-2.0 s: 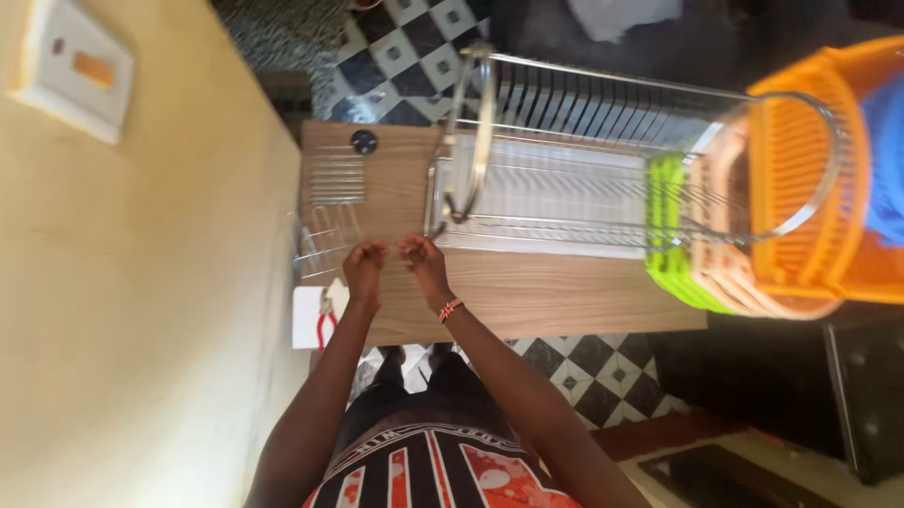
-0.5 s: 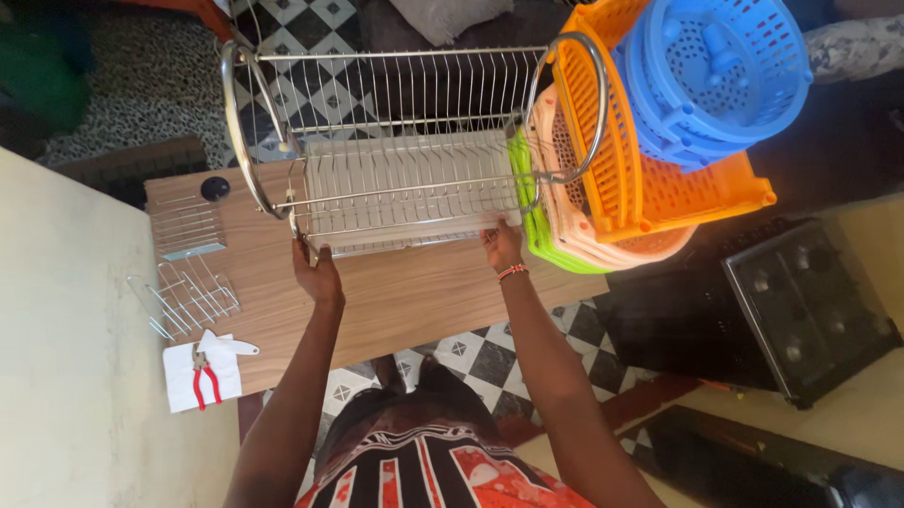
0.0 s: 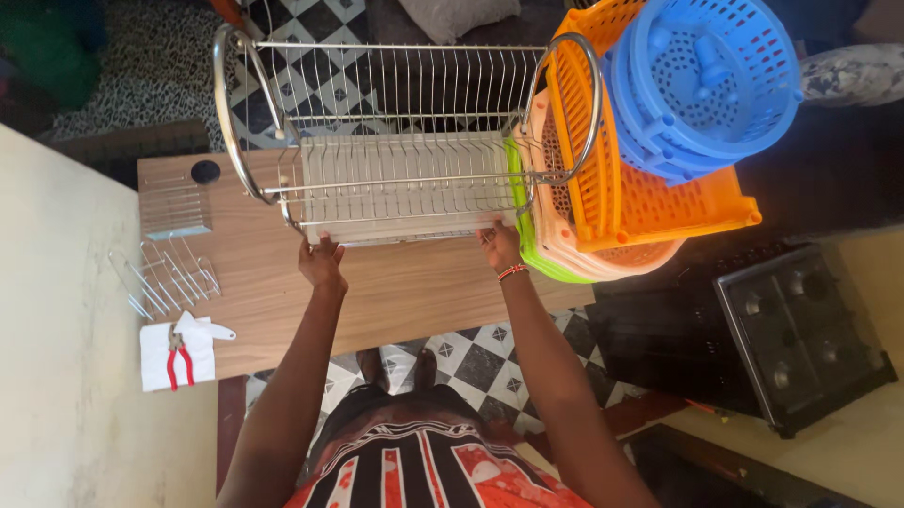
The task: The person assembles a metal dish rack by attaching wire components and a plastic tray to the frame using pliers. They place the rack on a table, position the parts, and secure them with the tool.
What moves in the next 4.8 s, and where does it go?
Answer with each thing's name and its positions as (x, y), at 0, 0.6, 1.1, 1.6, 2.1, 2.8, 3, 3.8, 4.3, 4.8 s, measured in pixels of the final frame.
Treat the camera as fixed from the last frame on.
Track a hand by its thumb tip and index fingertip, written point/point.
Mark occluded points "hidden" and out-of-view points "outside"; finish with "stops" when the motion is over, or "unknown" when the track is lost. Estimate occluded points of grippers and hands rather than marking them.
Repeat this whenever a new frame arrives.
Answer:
translucent plastic drip tray: (407, 189) (414, 231) (417, 254) (384, 317) (264, 376) (215, 312) (223, 297) (254, 240) (251, 241) (247, 238)
left hand: (325, 235)/(311, 234) (331, 288)/(328, 286) (331, 314)/(328, 312) (297, 367)/(302, 361) (174, 459)/(177, 452) (199, 427)/(188, 425) (192, 414)/(162, 417) (221, 324)/(215, 320) (224, 335)/(209, 322) (221, 335)/(211, 321)
right hand: (493, 212)/(492, 211) (500, 253)/(498, 246) (505, 282)/(505, 272) (470, 317)/(467, 307) (353, 337)/(357, 327) (258, 382)/(262, 361) (267, 359)/(267, 339) (301, 277)/(303, 260) (302, 284)/(301, 257) (294, 283)/(297, 255)

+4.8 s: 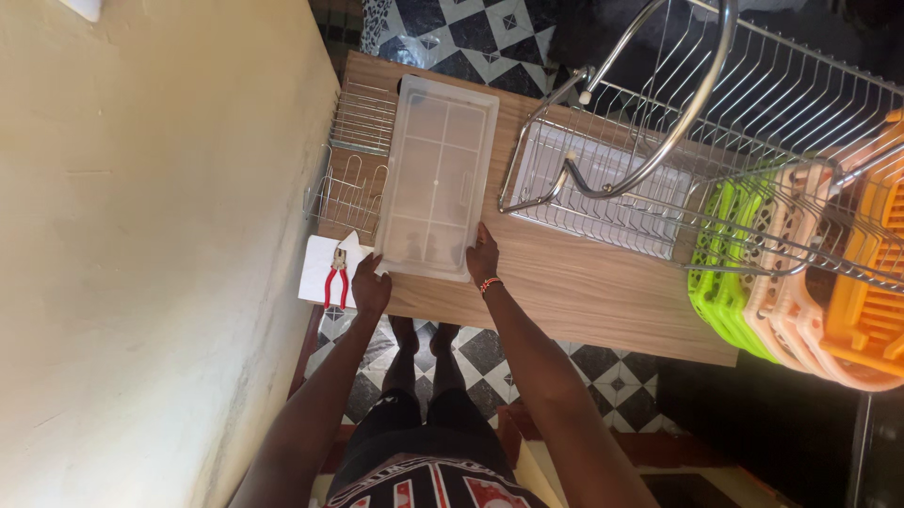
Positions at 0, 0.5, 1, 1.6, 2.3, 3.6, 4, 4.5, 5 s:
translucent plastic drip tray: (600, 188) (600, 188) (600, 188) (600, 188) (600, 188) (586, 274) (562, 322) (480, 364) (440, 301)
left hand: (386, 272)/(380, 253) (386, 271)/(383, 251) (392, 274)/(395, 257) (487, 274)/(490, 268) (522, 221)/(513, 217) (513, 292)/(506, 292) (481, 348)/(479, 347) (390, 400)/(384, 391) (396, 391)/(378, 389)
right hand: (470, 244)/(481, 216) (468, 254)/(478, 231) (478, 255)/(485, 236) (588, 279)/(585, 273) (656, 248)/(651, 250) (644, 320)/(642, 319) (622, 369)/(615, 368) (577, 361)/(575, 356) (461, 364)/(461, 341)

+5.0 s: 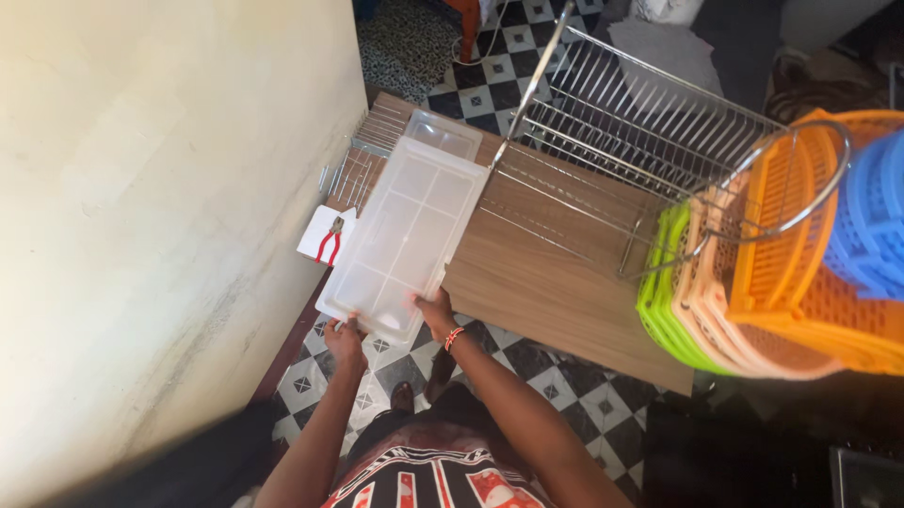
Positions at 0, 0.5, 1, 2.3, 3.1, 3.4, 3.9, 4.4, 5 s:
translucent plastic drip tray: (405, 241) (429, 190) (425, 184) stops
left hand: (354, 310)/(340, 310) (366, 246)/(359, 242) (368, 228)/(360, 223) (387, 222)/(393, 211) (499, 125)/(504, 109) (514, 135)/(512, 123) (502, 142)/(514, 120) (499, 136)/(505, 117) (510, 117)/(515, 110)
right hand: (413, 297)/(418, 282) (444, 237)/(449, 222) (452, 228)/(458, 203) (471, 226)/(477, 213) (572, 196)/(576, 187) (528, 153)/(544, 118) stops

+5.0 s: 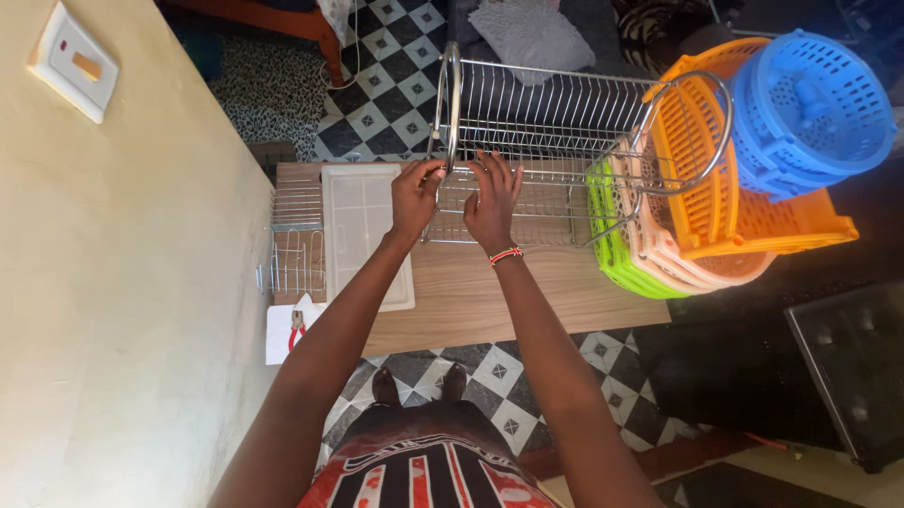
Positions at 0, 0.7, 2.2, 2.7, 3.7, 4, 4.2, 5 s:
red-handled pliers: (297, 327) (297, 327) (304, 337) (421, 240) (486, 171) (486, 168) (484, 167) (483, 176)
left hand: (443, 172)/(444, 163) (411, 210)/(416, 204) (297, 338)/(298, 339) (383, 246)/(373, 224) (444, 158)/(449, 161) (443, 168)/(446, 154) (440, 164)/(445, 156) (417, 179)/(419, 165)
right hand: (478, 194)/(470, 163) (476, 200)/(470, 168) (383, 340)/(374, 333) (413, 236)/(407, 226) (473, 170)/(465, 162) (472, 164)/(466, 158) (470, 161)/(463, 157) (473, 170)/(468, 160)

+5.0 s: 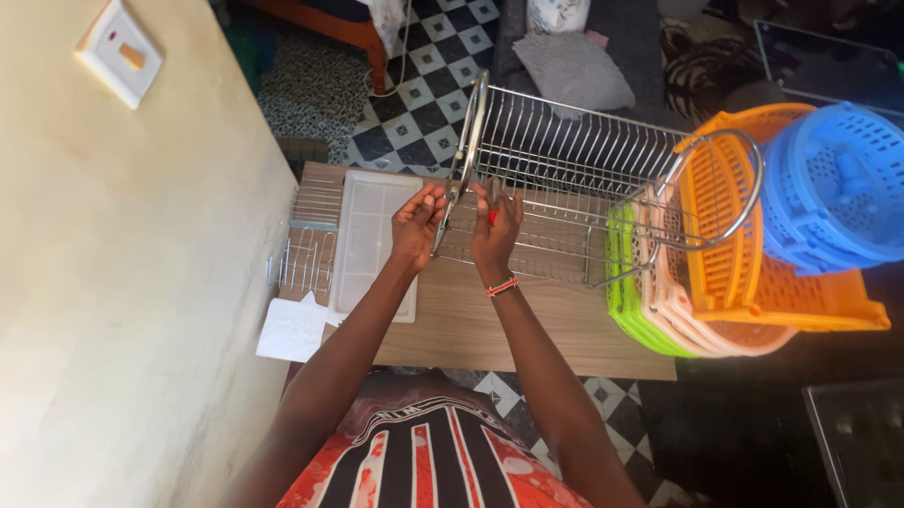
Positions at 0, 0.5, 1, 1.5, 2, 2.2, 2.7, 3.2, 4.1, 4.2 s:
red-handled pliers: (493, 206) (433, 258) (356, 327) (324, 343) (336, 347) (354, 340) (481, 324) (658, 301) (713, 264) (712, 264)
chrome wire dish rack: (579, 183) (579, 183) (579, 183) (579, 183) (579, 183) (579, 183) (579, 183) (579, 183) (541, 175) (531, 170)
left hand: (429, 199)/(434, 185) (398, 255)/(398, 245) (323, 335)/(322, 332) (300, 344)/(295, 344) (290, 342)/(287, 339) (300, 342)/(297, 337) (416, 327)/(418, 318) (528, 226)/(510, 210) (629, 243)/(621, 226) (694, 254)/(697, 236)
right hand: (483, 199)/(479, 189) (428, 252)/(417, 244) (348, 331)/(345, 330) (319, 354)/(312, 340) (331, 354)/(325, 341) (348, 346)/(344, 331) (473, 325)/(475, 310) (649, 297)/(656, 283) (698, 261)/(709, 247) (698, 267)/(707, 251)

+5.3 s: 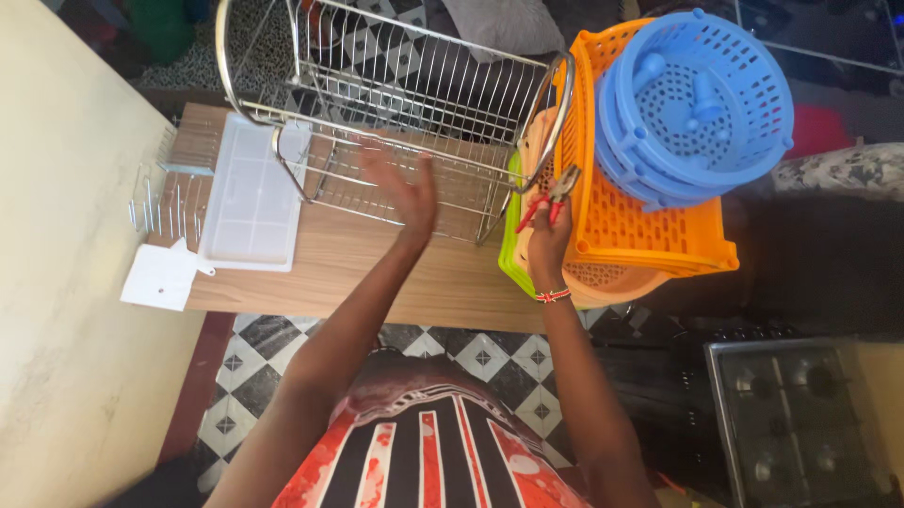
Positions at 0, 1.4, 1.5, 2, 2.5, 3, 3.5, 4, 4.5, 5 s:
red-handled pliers: (554, 199) (489, 207) (492, 210) (491, 248) (486, 256) (493, 254) (491, 233) (488, 232) (492, 234) (495, 235)
left hand: (428, 154)/(375, 139) (335, 95)/(290, 79) (344, 102)/(286, 81) (465, 227)/(469, 206) (463, 219)/(469, 207) stops
right hand: (544, 203)/(547, 184) (482, 209)/(487, 190) (484, 212)/(488, 192) (486, 256)/(481, 241) (484, 256)/(471, 262) (492, 250)/(479, 261) (497, 250)/(503, 245) (477, 219)/(476, 222) (479, 226)/(480, 218) (470, 227)/(482, 210)

